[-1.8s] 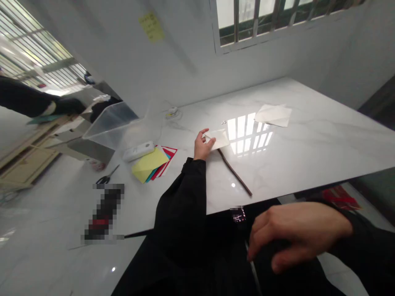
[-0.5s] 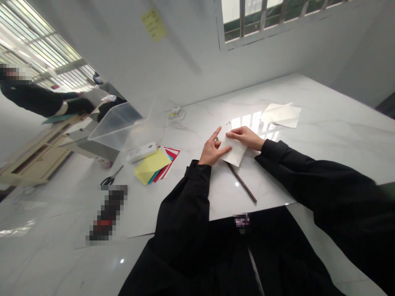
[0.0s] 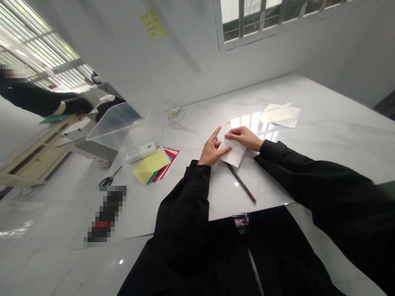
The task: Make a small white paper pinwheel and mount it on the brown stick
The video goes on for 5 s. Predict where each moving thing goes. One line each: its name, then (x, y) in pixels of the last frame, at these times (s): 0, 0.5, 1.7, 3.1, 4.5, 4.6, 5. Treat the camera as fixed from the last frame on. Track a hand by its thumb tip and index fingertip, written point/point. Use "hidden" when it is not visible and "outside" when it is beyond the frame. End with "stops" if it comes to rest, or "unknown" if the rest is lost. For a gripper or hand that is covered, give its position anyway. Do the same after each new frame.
folded white paper square: (233, 151) (227, 147) (220, 140) (222, 139) (219, 137) (216, 136) (212, 135)
left hand: (232, 148)/(220, 127) (227, 143)/(214, 126) (218, 138)/(208, 127) (222, 138)/(214, 129) (219, 137)/(216, 137) (214, 135)/(211, 136) (211, 135)/(209, 135)
right hand: (225, 136)/(227, 141) (225, 134)/(228, 140) (228, 127)/(232, 135) (223, 138)/(224, 141) (225, 132)/(224, 137) (230, 127)/(229, 132) (233, 124)/(232, 123)

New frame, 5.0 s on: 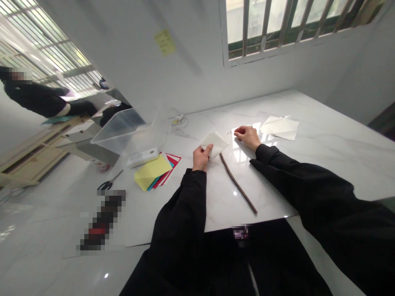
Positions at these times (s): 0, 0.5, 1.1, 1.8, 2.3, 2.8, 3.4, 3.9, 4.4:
small metal pin: (231, 132) (231, 132) (230, 133) (240, 128) (239, 131) (235, 134) stops
right hand: (235, 133)/(235, 133) (232, 132)/(231, 132) (230, 132)/(231, 132) (239, 127)/(240, 129) (238, 128)/(241, 130) (234, 134)/(236, 135) stops

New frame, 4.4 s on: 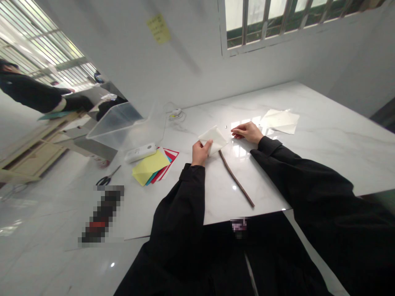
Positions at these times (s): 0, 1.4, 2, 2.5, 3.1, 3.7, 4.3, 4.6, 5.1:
small metal pin: (231, 131) (218, 142) (219, 142) (220, 135) (218, 139) (218, 143) stops
right hand: (230, 131)/(232, 132) (220, 143)/(219, 144) (221, 143)/(220, 145) (221, 135)/(220, 138) (220, 139)/(220, 140) (220, 144)/(220, 145) stops

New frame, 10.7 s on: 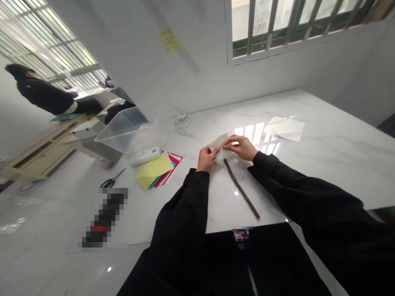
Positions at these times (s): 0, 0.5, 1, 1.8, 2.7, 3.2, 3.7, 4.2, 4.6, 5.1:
right hand: (223, 147)/(223, 147) (223, 147)/(224, 148) (223, 146)/(225, 147) (223, 146)/(229, 135) (223, 146)/(226, 142) stops

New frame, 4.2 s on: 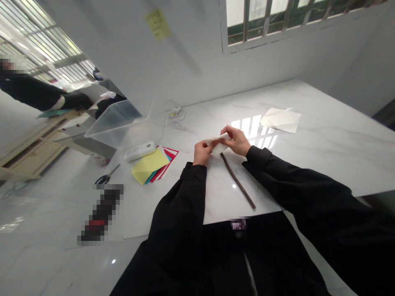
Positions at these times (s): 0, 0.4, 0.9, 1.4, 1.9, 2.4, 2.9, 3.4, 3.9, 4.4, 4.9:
folded white paper square: (217, 141) (217, 141) (217, 141) (217, 141) (217, 142) (217, 142) (217, 141) (217, 139) (235, 132) (230, 138) (235, 138)
brown stick: (236, 181) (236, 181) (236, 181) (236, 181) (236, 181) (236, 181) (236, 181) (236, 181) (234, 180) (207, 175) (208, 174)
left hand: (218, 141)/(217, 139) (218, 141)/(217, 139) (219, 141)/(217, 139) (219, 142)/(217, 139) (220, 141)/(217, 140) (220, 141)/(217, 140) (219, 140)/(216, 139) (216, 138)/(214, 135) (219, 146)/(215, 139) (221, 141)/(220, 134) (227, 143)/(227, 133)
right hand: (218, 140)/(222, 138) (218, 140)/(222, 138) (219, 139)/(222, 138) (219, 141)/(220, 140) (219, 141)/(219, 139) (218, 141)/(219, 139) (217, 141)/(221, 140) (218, 141)/(218, 137) (235, 135)/(233, 132) (232, 138)/(231, 138) (231, 138)/(230, 138)

